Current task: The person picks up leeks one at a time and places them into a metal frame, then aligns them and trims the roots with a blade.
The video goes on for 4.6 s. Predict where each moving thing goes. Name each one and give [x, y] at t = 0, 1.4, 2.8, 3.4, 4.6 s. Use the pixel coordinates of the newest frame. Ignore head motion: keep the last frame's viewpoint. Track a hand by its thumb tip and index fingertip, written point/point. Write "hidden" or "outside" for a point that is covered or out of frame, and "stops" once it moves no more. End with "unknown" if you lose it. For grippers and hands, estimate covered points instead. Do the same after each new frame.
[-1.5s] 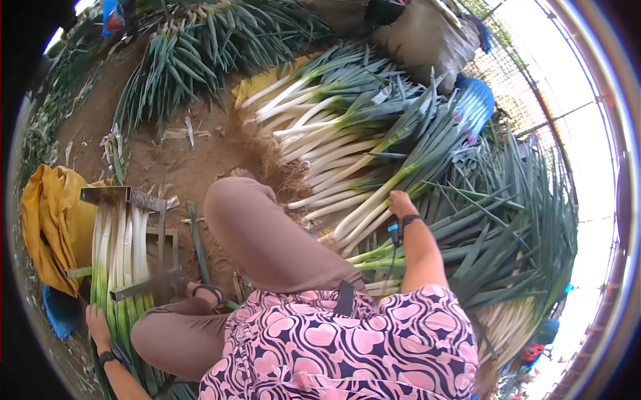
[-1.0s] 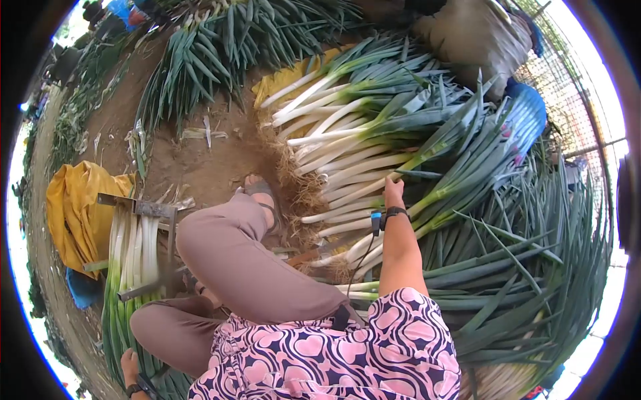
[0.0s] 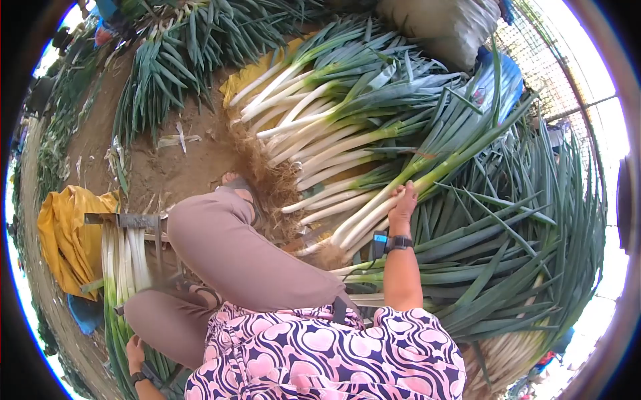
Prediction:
long leek with curved white stem: [419, 186] [160, 139] [106, 336] [134, 312] [134, 306]
left hand: [141, 338]/[137, 334] [135, 356]/[128, 347] [108, 358]/[103, 353] [141, 329]/[124, 319] [143, 324]/[128, 314]
right hand: [410, 181]/[408, 186] [126, 153]/[142, 130] [98, 282]/[91, 275] [126, 259]/[120, 257] [131, 251]/[119, 252]

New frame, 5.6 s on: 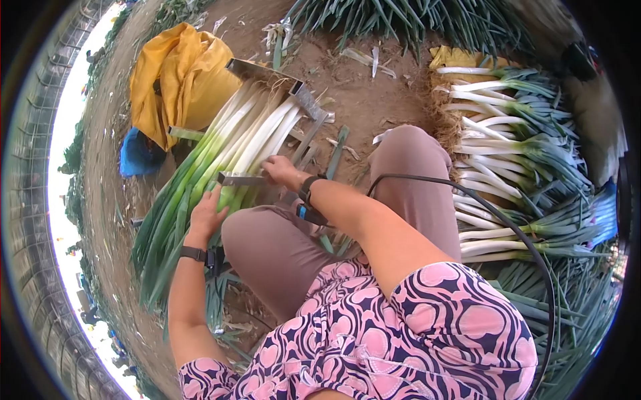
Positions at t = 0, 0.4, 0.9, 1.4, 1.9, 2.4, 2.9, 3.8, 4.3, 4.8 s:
left hand: [226, 209]/[218, 186] [226, 208]/[220, 187] [220, 202]/[221, 186] [224, 202]/[223, 185] [229, 203]/[225, 186] [229, 202]/[226, 184] [228, 201]/[227, 185] [229, 197]/[227, 182] [232, 204]/[225, 198] [228, 206]/[220, 199]
right hand: [263, 164]/[261, 168] [253, 164]/[248, 166] [251, 163]/[253, 161] [247, 155]/[251, 163] [254, 141]/[246, 129] [254, 140]/[245, 127] [261, 128]/[259, 110] [453, 95]/[446, 89] [497, 145]/[495, 150] [504, 148]/[505, 154]

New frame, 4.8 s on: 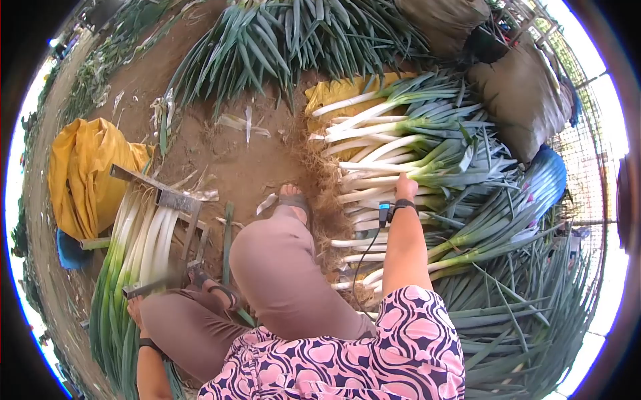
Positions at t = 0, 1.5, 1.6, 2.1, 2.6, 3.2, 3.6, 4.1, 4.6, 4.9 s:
leek with broad splayed leaves: [416, 180] [80, 289] [104, 290] [132, 269] stops
left hand: [147, 301]/[140, 296] [151, 302]/[133, 290] [152, 302]/[133, 290] [153, 302]/[134, 289] [151, 302]/[135, 291] [123, 283]/[117, 279] [102, 311]/[100, 314] [111, 330]/[108, 323] [116, 310]/[109, 302] [110, 310]/[104, 305]
right hand: [399, 174]/[403, 179] [86, 296]/[78, 288] [108, 297]/[100, 289] [133, 272]/[121, 265] [134, 271]/[127, 262] [134, 272]/[125, 265] [133, 272]/[125, 265] [134, 271]/[126, 263] [136, 271]/[128, 260] [134, 246]/[137, 235]

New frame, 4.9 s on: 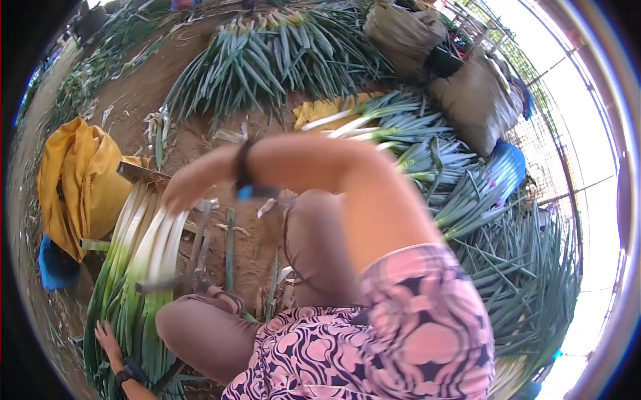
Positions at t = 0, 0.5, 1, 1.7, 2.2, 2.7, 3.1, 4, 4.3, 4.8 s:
thick leek with bright white stem: [396, 172] [396, 172] [407, 144] [25, 207] [73, 341] [103, 291] [112, 279] [126, 307] stops
left hand: [107, 325]/[99, 321] [106, 349]/[104, 358] [103, 351]/[106, 359] [83, 355]/[70, 343] [72, 340]/[71, 338] [113, 302]/[101, 299] [118, 291]/[107, 291] [130, 324]/[117, 313] [129, 322]/[116, 309] [136, 303]/[121, 303]
right hand: [174, 218]/[169, 213] [373, 180]/[372, 184] [383, 143]/[378, 147] [108, 281]/[93, 258] [94, 270]/[84, 263] [134, 232]/[131, 227] [138, 240]/[132, 230] [371, 160]/[371, 162] [366, 155]/[365, 155] [351, 140]/[351, 143]

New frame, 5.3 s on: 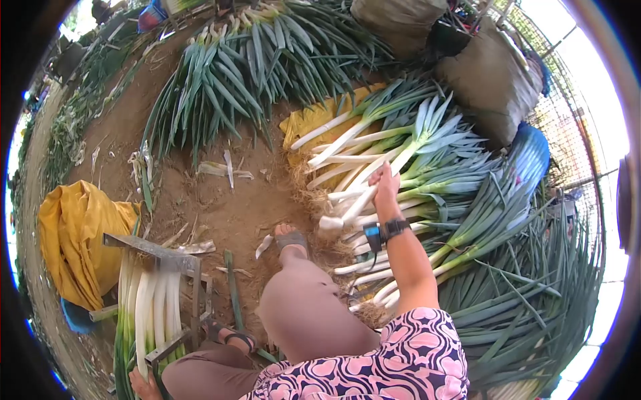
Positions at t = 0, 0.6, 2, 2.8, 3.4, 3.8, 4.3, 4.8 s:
thick leek with bright white stem: [142, 365] [142, 365] [142, 365] [142, 365] [150, 372] [150, 370] [142, 372] [135, 398]
slender leek with green top: [405, 156] [71, 301] [121, 349] [124, 353] [121, 355] [123, 354] [117, 374] [117, 374]
left hand: [150, 374]/[137, 367] outside/[131, 380] [131, 365]/[121, 352] [129, 359]/[125, 351] [127, 358]/[123, 352] [129, 358]/[126, 352] [148, 391]/[128, 373] outside
right hand: [385, 161]/[386, 166] [139, 351]/[125, 313] [133, 311]/[131, 308] [132, 311]/[132, 308] [146, 334]/[133, 331] [146, 331]/[134, 332] [138, 332]/[126, 330] [128, 339]/[116, 334]

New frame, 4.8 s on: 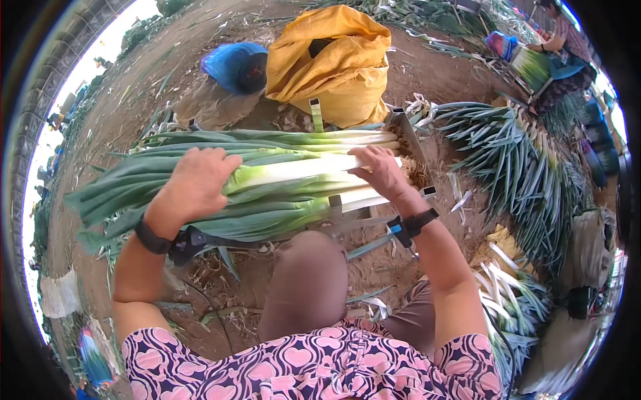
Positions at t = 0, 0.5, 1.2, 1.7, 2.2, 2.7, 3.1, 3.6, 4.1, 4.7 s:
thick leek with bright white stem: [243, 177] [279, 121] [302, 161] stops
pair of white-stemmed leeks: hidden hidden hidden hidden hidden [513, 293] [513, 293] [513, 293] [514, 293] [515, 307]
left hand: [218, 190]/[233, 164] [265, 130]/[285, 109] [303, 164]/[305, 153] [306, 160]/[305, 150] [233, 151]/[229, 148] [245, 137]/[250, 123] [295, 164]/[307, 145] [296, 164]/[308, 144] [292, 160]/[299, 142] [292, 157]/[297, 140]
right hand: [353, 171]/[353, 154] [380, 143]/[383, 131] [384, 160]/[386, 154] [376, 158]/[385, 147] [366, 164]/[371, 151] [365, 165]/[369, 157] [370, 170]/[373, 159] [508, 274]/[503, 272] [507, 287]/[506, 291] [507, 308]/[506, 306]

